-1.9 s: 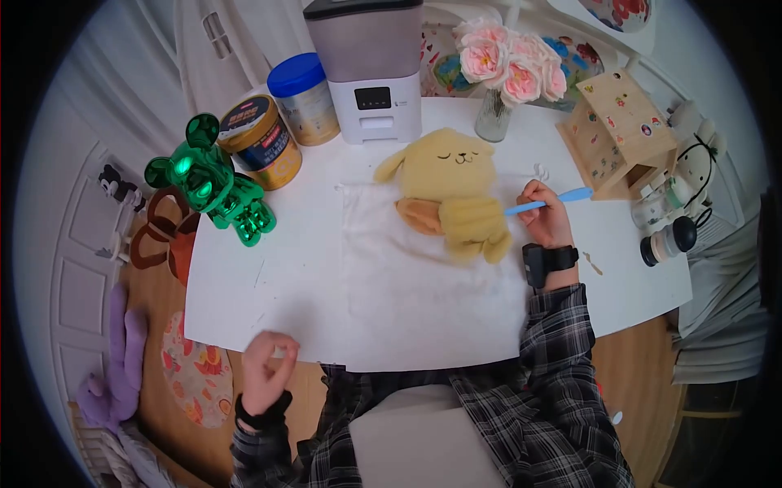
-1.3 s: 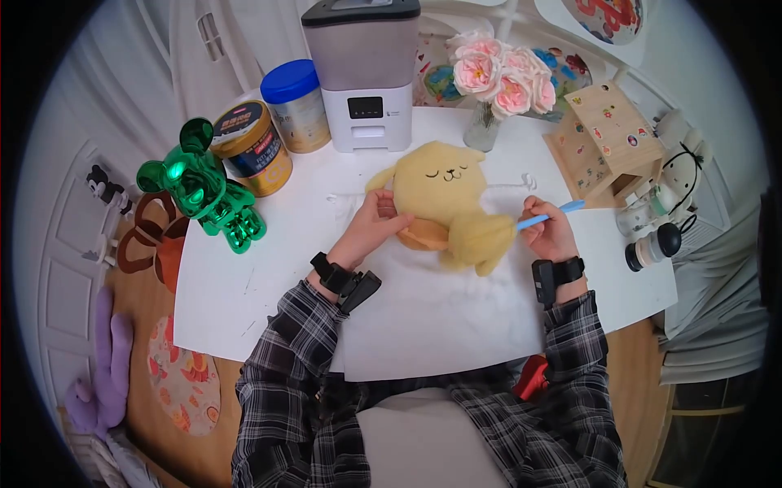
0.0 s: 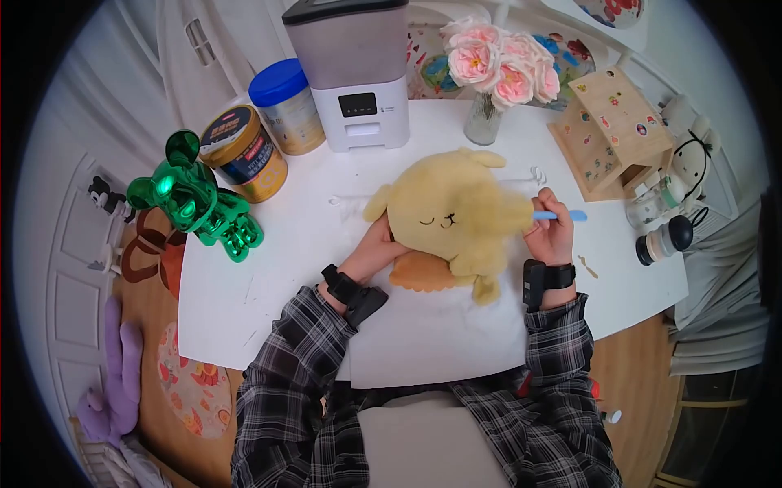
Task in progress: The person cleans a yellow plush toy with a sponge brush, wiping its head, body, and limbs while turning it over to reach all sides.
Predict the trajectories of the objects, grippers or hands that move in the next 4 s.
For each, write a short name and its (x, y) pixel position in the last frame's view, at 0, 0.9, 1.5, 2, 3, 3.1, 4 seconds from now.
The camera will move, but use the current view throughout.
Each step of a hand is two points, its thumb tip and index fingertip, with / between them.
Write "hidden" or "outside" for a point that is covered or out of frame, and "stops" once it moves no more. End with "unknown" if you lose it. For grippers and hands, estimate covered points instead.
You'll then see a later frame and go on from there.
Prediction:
yellow sponge brush with blue handle: (533, 216) (520, 215) (520, 214) (539, 197) (526, 216) (525, 223) (537, 217)
right hand: (547, 202)/(543, 202) (544, 203)/(536, 204) (542, 202)/(536, 203) (558, 195)/(552, 195) (548, 204)/(543, 203) (546, 208)/(543, 208) (563, 195)/(553, 192)

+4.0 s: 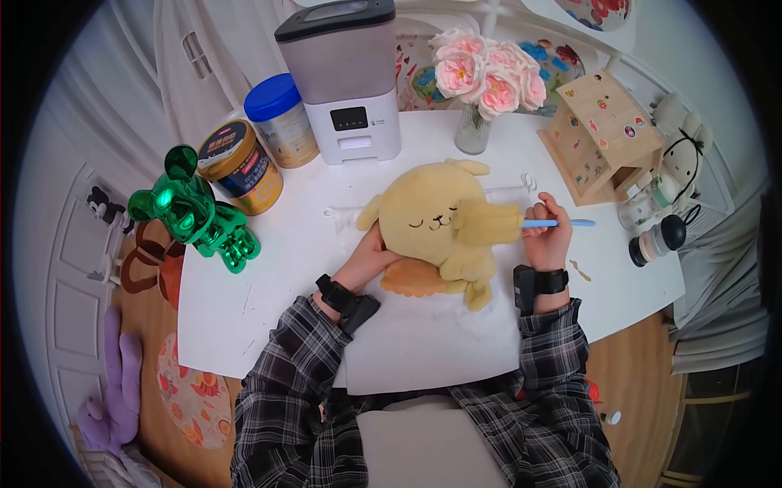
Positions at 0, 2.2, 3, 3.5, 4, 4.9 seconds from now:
yellow plush dog toy: hidden (433, 226) (432, 227) (431, 228) (431, 228) (383, 229)
yellow sponge brush with blue handle: (525, 223) (501, 233) (525, 207) (520, 214) (490, 222) (510, 193)
right hand: (551, 201)/(541, 198) (538, 195)/(521, 197) (568, 194)/(553, 201) (550, 193)/(543, 203) (536, 197)/(507, 214) (544, 233)/(511, 188)

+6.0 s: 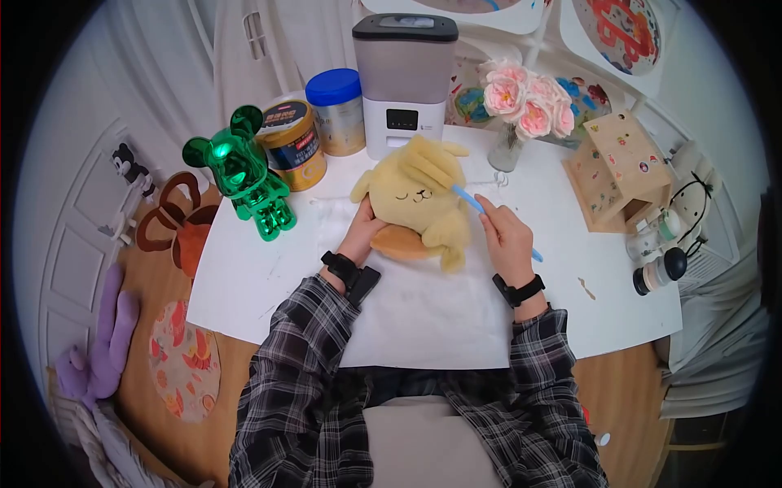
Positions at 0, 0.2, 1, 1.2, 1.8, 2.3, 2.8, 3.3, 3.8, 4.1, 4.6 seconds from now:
yellow sponge brush with blue handle: (464, 195) (462, 215) (452, 222) (443, 240) (465, 220) (442, 253) (439, 252) (442, 255) (466, 257) (476, 261) (502, 221)
left hand: (396, 212)/(389, 187) (395, 213)/(387, 188) (399, 215)/(389, 189) (398, 212)/(390, 186) (396, 217)/(390, 192) (353, 215)/(348, 182) (432, 206)/(446, 165) (422, 234)/(445, 210) (416, 238)/(424, 216) (421, 246)/(418, 224) (415, 236)/(402, 237)
right hand: (487, 217)/(480, 198) (484, 233)/(477, 217) (472, 239)/(464, 223) (471, 247)/(458, 233) (483, 237)/(476, 225) (463, 262)/(456, 254) (461, 262)/(454, 254) (464, 265)/(455, 255) (488, 266)/(478, 255) (500, 270)/(490, 258) (514, 241)/(508, 230)

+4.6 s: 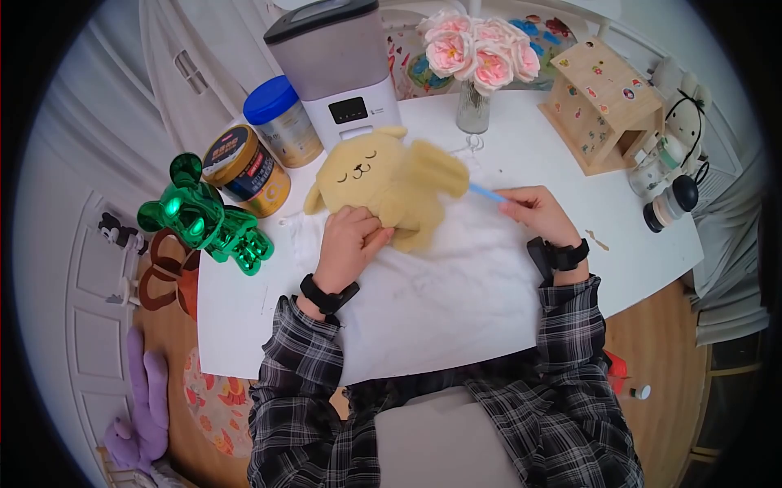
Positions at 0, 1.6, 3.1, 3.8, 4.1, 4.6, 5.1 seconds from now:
yellow plush dog toy: (373, 189) (377, 188) (377, 190) (384, 196) (382, 195) (366, 185) (394, 194)
yellow sponge brush with blue handle: (483, 192) (507, 184) (486, 178) (463, 171) (459, 189) (498, 149) (472, 162)
left hand: (389, 235)/(376, 239) (389, 236)/(377, 233) (391, 235)/(381, 232) (389, 248)/(389, 244) (394, 246)/(388, 249) (342, 206)/(339, 193) (352, 212)/(367, 200)
right hand: (501, 212)/(492, 200) (528, 190)/(524, 183) (512, 184)/(505, 172) (486, 195)/(475, 170) (488, 201)/(470, 180) (513, 179)/(509, 153) (497, 188)/(487, 164)

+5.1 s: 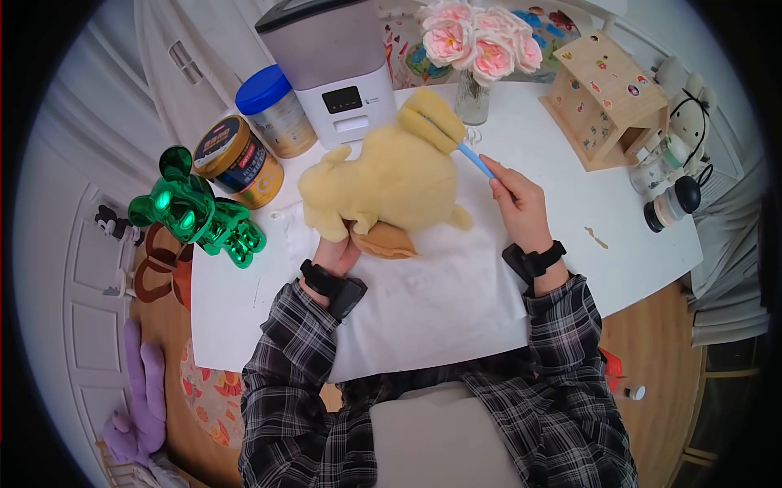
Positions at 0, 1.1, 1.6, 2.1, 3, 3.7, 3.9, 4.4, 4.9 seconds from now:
yellow sponge brush with blue handle: (470, 155) (473, 161) (452, 188) (462, 183) (482, 164) (490, 158) (509, 149) (488, 163) (497, 170)
left hand: (345, 204)/(362, 192) (359, 208)/(363, 192) (358, 211)/(363, 196) (358, 210)/(364, 194) (361, 214)/(364, 201) (384, 224)/(384, 205) stops
right hand: (495, 182)/(486, 158) (497, 181)/(485, 163) (479, 199)/(465, 185) (496, 185)/(485, 178) (505, 178)/(495, 162) (528, 175)/(511, 154) (543, 172)/(528, 148) (520, 175)/(505, 159) (529, 175)/(515, 163)

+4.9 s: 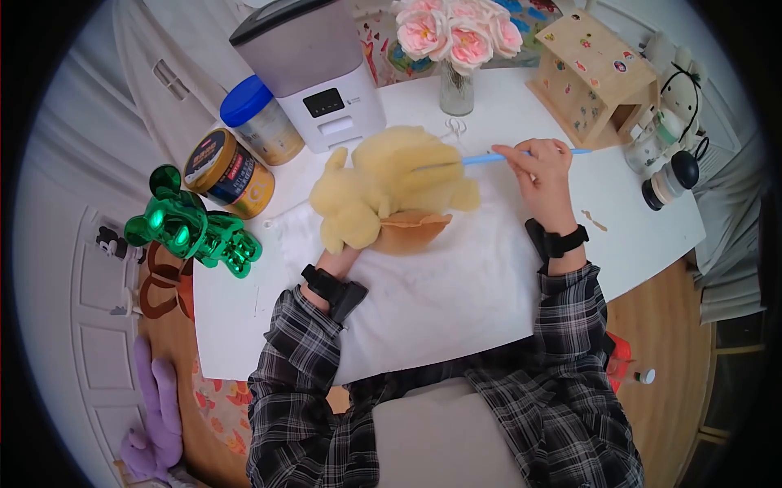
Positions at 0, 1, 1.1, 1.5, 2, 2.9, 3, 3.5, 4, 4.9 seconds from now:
yellow plush dog toy: (387, 189) (386, 186) (386, 186) (385, 188) (389, 185) (372, 173) stops
yellow sponge brush with blue handle: (483, 159) (505, 141) (501, 140) (478, 156) (466, 163) (441, 197) (445, 190) (442, 195) (433, 190) (427, 203)
left hand: (373, 225)/(373, 208) (372, 225)/(371, 205) (369, 226)/(368, 207) (373, 226)/(371, 204) (364, 215)/(368, 203) (354, 205)/(362, 191) (355, 205)/(363, 193) (357, 207)/(362, 193) (353, 206)/(358, 189) (355, 211)/(366, 190)
right hand: (516, 161)/(501, 150) (532, 152)/(520, 138) (523, 155)/(511, 141) (506, 163)/(492, 150) (493, 169)/(479, 158) (476, 194)/(460, 183) (478, 187)/(463, 177) (479, 185)/(464, 174) (467, 193)/(449, 184) (461, 202)/(444, 195)

